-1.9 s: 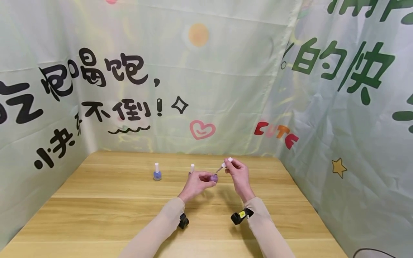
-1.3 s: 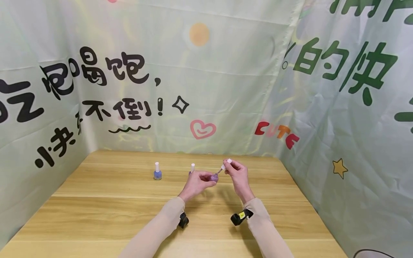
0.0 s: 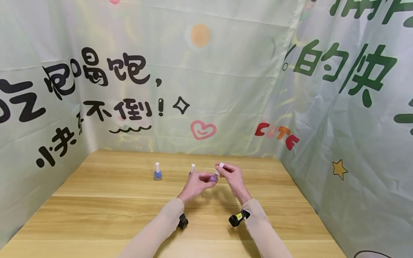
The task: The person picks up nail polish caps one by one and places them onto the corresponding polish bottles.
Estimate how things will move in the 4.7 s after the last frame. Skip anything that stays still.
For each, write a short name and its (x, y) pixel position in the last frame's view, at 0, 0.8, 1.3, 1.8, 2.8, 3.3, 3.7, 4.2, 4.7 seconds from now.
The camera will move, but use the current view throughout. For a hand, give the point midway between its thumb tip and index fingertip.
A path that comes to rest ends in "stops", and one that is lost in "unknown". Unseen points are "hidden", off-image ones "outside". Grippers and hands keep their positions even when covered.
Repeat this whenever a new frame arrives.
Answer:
purple nail polish bottle: (214, 179) (209, 178) (206, 180) stops
white nail polish cap with brush: (219, 168) (212, 169) (209, 170) stops
left hand: (220, 181) (215, 181) (210, 183) stops
right hand: (220, 166) (214, 167) (211, 166) (211, 168) stops

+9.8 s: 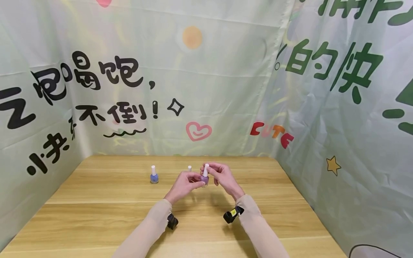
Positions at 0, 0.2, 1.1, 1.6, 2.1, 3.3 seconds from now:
purple nail polish bottle: (205, 180) (205, 179) (206, 180) (207, 178) (210, 179) (217, 179)
white nail polish cap with brush: (206, 170) (206, 169) (207, 170) (207, 168) (211, 171) (219, 171)
left hand: (208, 182) (209, 182) (210, 182) (211, 180) (214, 181) (219, 178)
right hand: (207, 167) (208, 168) (209, 167) (209, 165) (212, 170) (221, 169)

